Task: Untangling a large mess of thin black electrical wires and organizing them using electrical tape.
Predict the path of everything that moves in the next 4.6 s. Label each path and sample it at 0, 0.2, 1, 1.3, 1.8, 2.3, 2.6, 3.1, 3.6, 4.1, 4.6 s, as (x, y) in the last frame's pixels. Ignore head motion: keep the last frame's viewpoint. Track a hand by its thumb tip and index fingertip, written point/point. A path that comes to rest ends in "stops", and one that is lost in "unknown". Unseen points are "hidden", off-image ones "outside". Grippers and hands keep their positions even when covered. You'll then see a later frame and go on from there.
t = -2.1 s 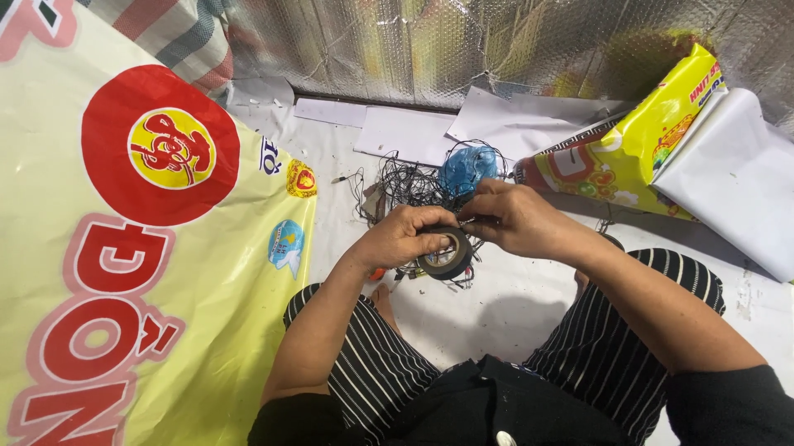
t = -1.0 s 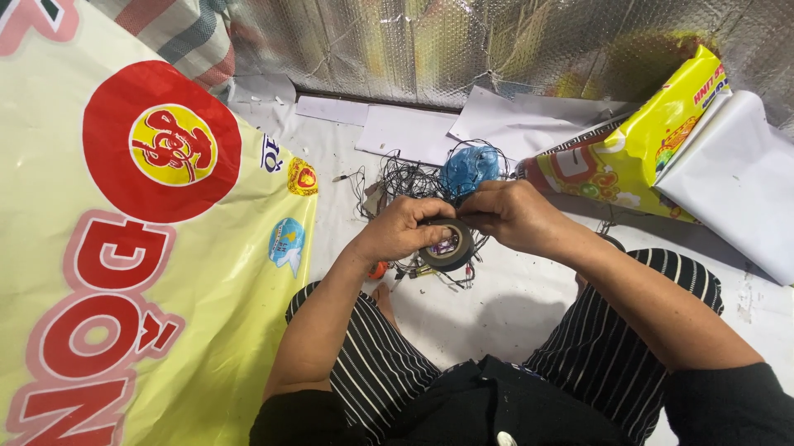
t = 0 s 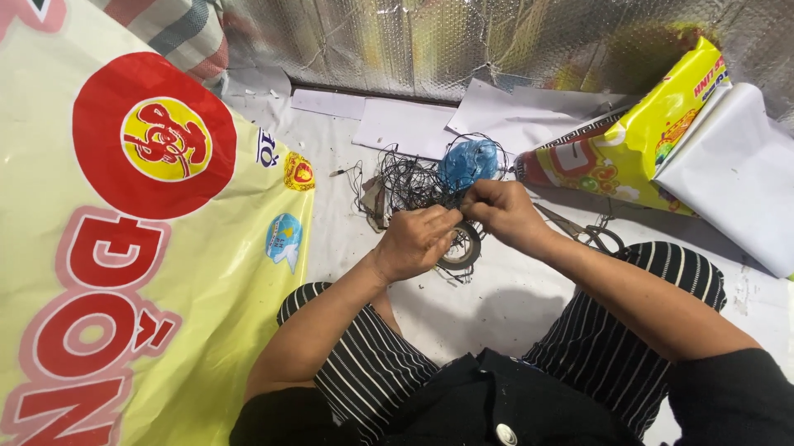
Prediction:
roll of black electrical tape: (455, 245) (448, 247) (446, 249) (447, 252) (446, 264) (444, 263) (445, 259) (451, 267) (451, 269) (437, 252) (420, 208)
tangle of thin black wires: (419, 190) (420, 190) (418, 191) (419, 192) (423, 200) (422, 203) (420, 201) (427, 203) (427, 205) (431, 202) (418, 192)
left hand: (449, 232)/(466, 217) (450, 232)/(463, 217) (451, 241)/(462, 223) (452, 238)/(461, 226) (456, 250)/(463, 240) (457, 250)/(462, 239) (451, 251)/(457, 233) (454, 260)/(461, 247) (456, 259)/(462, 250) (459, 245)/(464, 232) (447, 217)/(443, 193)
right hand: (466, 208)/(466, 215) (476, 213)/(473, 218) (466, 225)/(464, 218) (469, 222)/(464, 220) (469, 229)/(466, 230) (463, 221)/(460, 221) (471, 228)/(465, 230) (473, 246)/(466, 237) (469, 243)/(466, 242) (500, 178)/(497, 181) (463, 230)/(462, 229)

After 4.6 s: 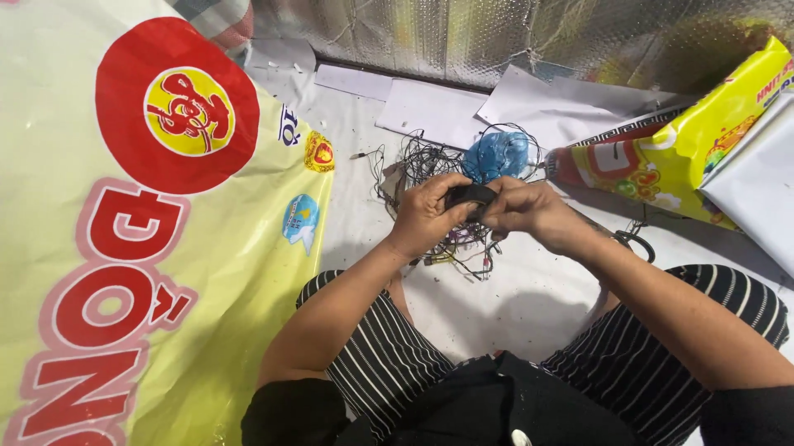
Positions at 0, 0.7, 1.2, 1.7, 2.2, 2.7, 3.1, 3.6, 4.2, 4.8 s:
roll of black electrical tape: (470, 201) (523, 245) (556, 262) stops
tangle of thin black wires: (444, 180) (453, 207) (451, 204) (459, 202) (466, 197) (458, 200) (459, 200) (454, 197) (461, 203) (458, 192)
left hand: (473, 208)/(470, 183) (410, 191)/(417, 163) (411, 179)/(419, 148) (429, 150)/(447, 102) (434, 125)/(451, 85) (422, 124)/(457, 137) (426, 145)/(459, 150) (440, 149)/(446, 139) (468, 155)/(480, 156) (401, 132)/(419, 136)
right hand: (488, 222)/(486, 221) (519, 249)/(521, 250) (565, 203)/(568, 192) (513, 206)/(490, 199) (517, 171)/(505, 165) (575, 122)/(559, 109) (569, 128)/(551, 117) (581, 106)/(566, 91) (531, 139)/(513, 128) (493, 167)/(488, 159)

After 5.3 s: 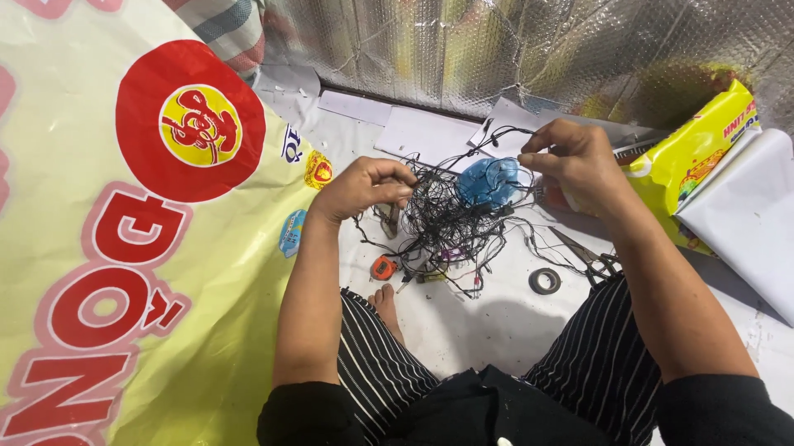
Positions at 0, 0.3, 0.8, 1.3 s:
tangle of thin black wires: (452, 214) (458, 221) (466, 226) (470, 223)
left hand: (407, 193)/(413, 187) (435, 180)/(447, 193) (476, 179)/(496, 178) (502, 197)/(503, 186)
right hand: (523, 169)/(526, 158) (520, 170)/(526, 158) (530, 165)/(534, 149) (544, 160)/(545, 143)

